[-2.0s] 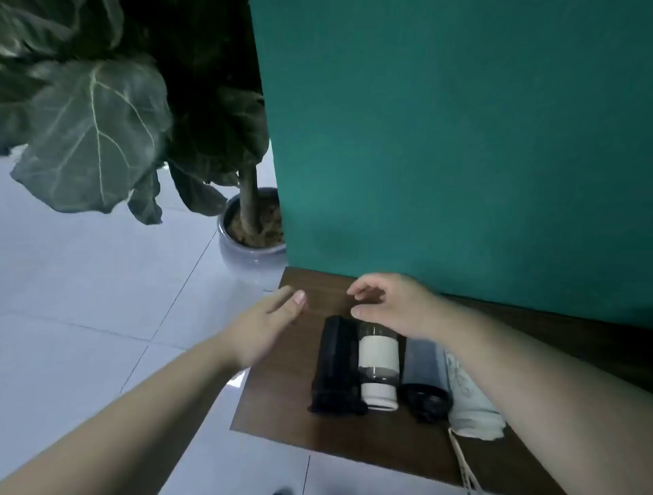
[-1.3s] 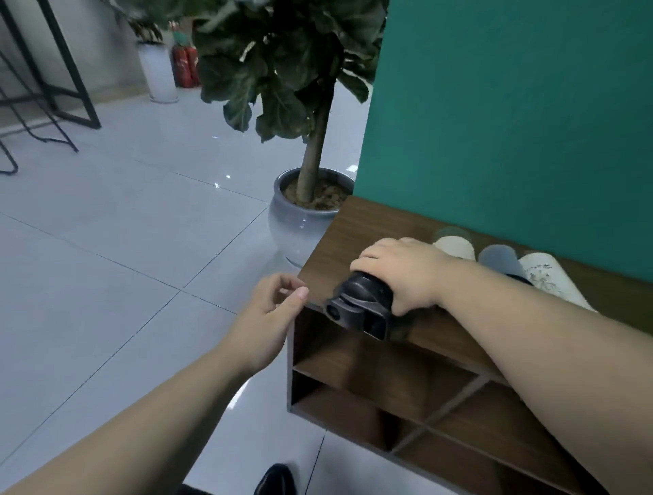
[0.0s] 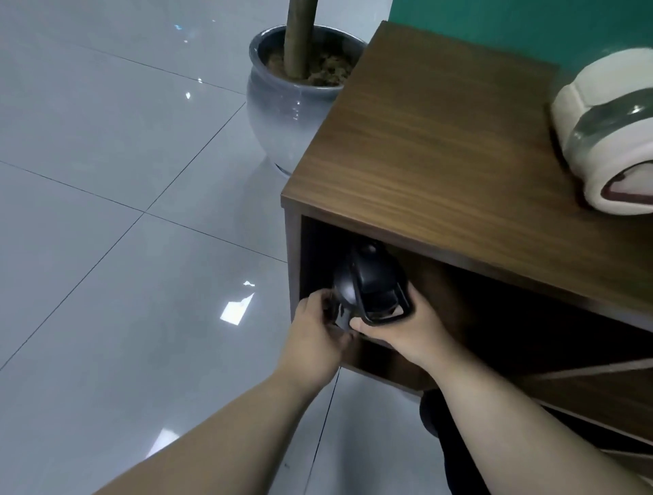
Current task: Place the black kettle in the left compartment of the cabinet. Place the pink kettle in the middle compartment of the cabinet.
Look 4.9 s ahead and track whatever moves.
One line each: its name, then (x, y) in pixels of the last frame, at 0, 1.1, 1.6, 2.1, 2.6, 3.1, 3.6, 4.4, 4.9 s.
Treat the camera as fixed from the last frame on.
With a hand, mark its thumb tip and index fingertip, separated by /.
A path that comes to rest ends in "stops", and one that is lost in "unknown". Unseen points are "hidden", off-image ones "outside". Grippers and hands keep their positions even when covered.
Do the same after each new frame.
glass bottle with pink lid and cream sleeve: (610, 128) (610, 128) (610, 128) (610, 128) (622, 109) (589, 297) (455, 346) (449, 323) (455, 320)
left hand: (351, 334)/(339, 301) (335, 322)/(328, 279) (340, 336)/(328, 289) (388, 375)/(378, 374) (426, 399)/(418, 398) (414, 409)/(419, 407) (448, 401)/(435, 337) (436, 355)/(418, 306) (429, 348)/(413, 293)
right hand: (358, 336)/(370, 291) (338, 320)/(384, 290) (356, 357)/(393, 298) (641, 324)/outside (610, 124)/outside outside (469, 363)/(496, 278) (464, 337)/(475, 287) (454, 330)/(487, 284)

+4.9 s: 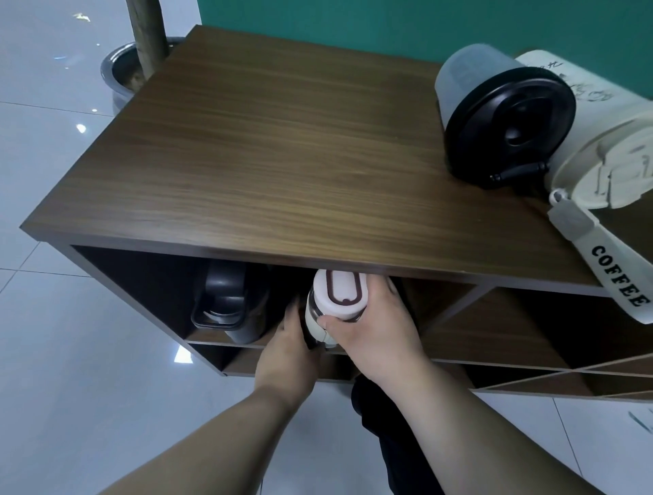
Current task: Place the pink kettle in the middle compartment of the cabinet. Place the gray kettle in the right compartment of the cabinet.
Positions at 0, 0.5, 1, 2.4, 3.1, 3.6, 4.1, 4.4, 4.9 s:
gray shaker bottle with black lid: (500, 115) (500, 115) (500, 115) (618, 336) (476, 323) (450, 324) (457, 323) (457, 323) (447, 324)
left hand: (324, 340)/(301, 290) (323, 346)/(308, 291) (334, 381)/(331, 351) (435, 455)/(418, 357) (491, 358)/(467, 312) (460, 358)/(436, 323) (451, 359)/(439, 318) (451, 351)/(451, 326) (466, 393)/(453, 346)
right hand: (319, 319)/(343, 265) (313, 326)/(346, 259) (368, 355)/(379, 294) outside (503, 356)/(529, 283) (475, 352)/(470, 291) (484, 351)/(484, 290) (480, 352)/(491, 290) (620, 374)/(615, 331)

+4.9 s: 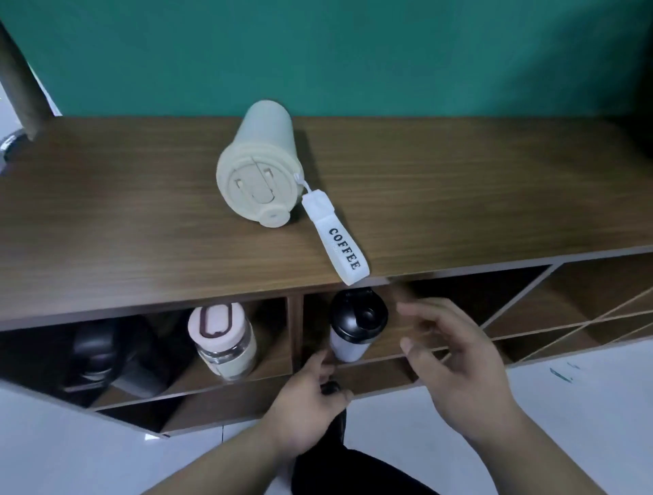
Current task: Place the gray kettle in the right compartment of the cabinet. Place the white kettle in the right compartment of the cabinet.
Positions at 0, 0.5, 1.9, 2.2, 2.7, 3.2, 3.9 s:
white tumbler with COFFEE strap: (261, 163) (271, 158) (449, 332) (423, 311) (426, 309) (428, 309) (432, 307)
left hand: (349, 388)/(339, 349) (269, 394)/(272, 381) (464, 391)/(439, 332) (432, 351)/(423, 323) (427, 344)/(396, 316) (425, 348)/(396, 306) (432, 351)/(407, 306)
right hand: (404, 341)/(397, 309) (170, 177)/(313, 156) (457, 366)/(505, 282) (426, 320)/(450, 281) (439, 327)/(451, 272) (447, 310)/(454, 264) (448, 312)/(465, 262)

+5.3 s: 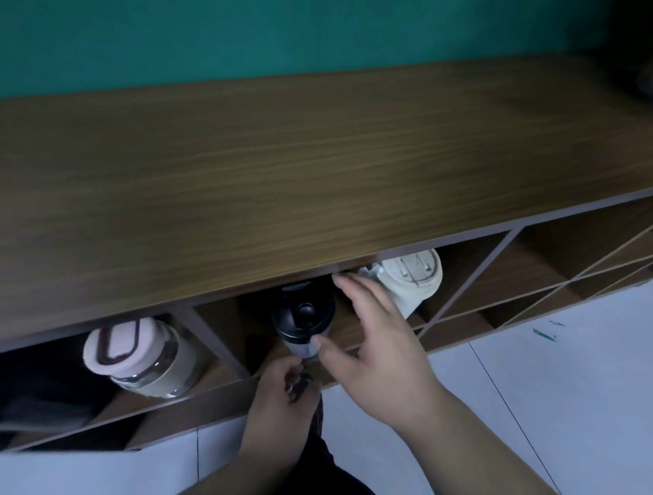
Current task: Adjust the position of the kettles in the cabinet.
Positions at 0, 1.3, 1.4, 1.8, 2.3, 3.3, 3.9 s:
black water bottle: (41, 398) (41, 398) (41, 398) (41, 398) (41, 398) (41, 398) (45, 377)
glass bottle with pink lid and cream sleeve: (143, 358) (143, 358) (143, 358) (138, 358) (155, 350) (86, 372) (86, 372)
left hand: (314, 383)/(308, 366) (304, 371)/(277, 335) (287, 403)/(274, 369) (168, 438)/(177, 405) (162, 390)/(139, 338) (110, 451)/(139, 418) (42, 425)/(35, 401)
right hand: (314, 335)/(331, 268) (286, 355)/(324, 275) (281, 367)/(305, 299) (75, 405)/(134, 310) (76, 388)/(127, 314) outside outside

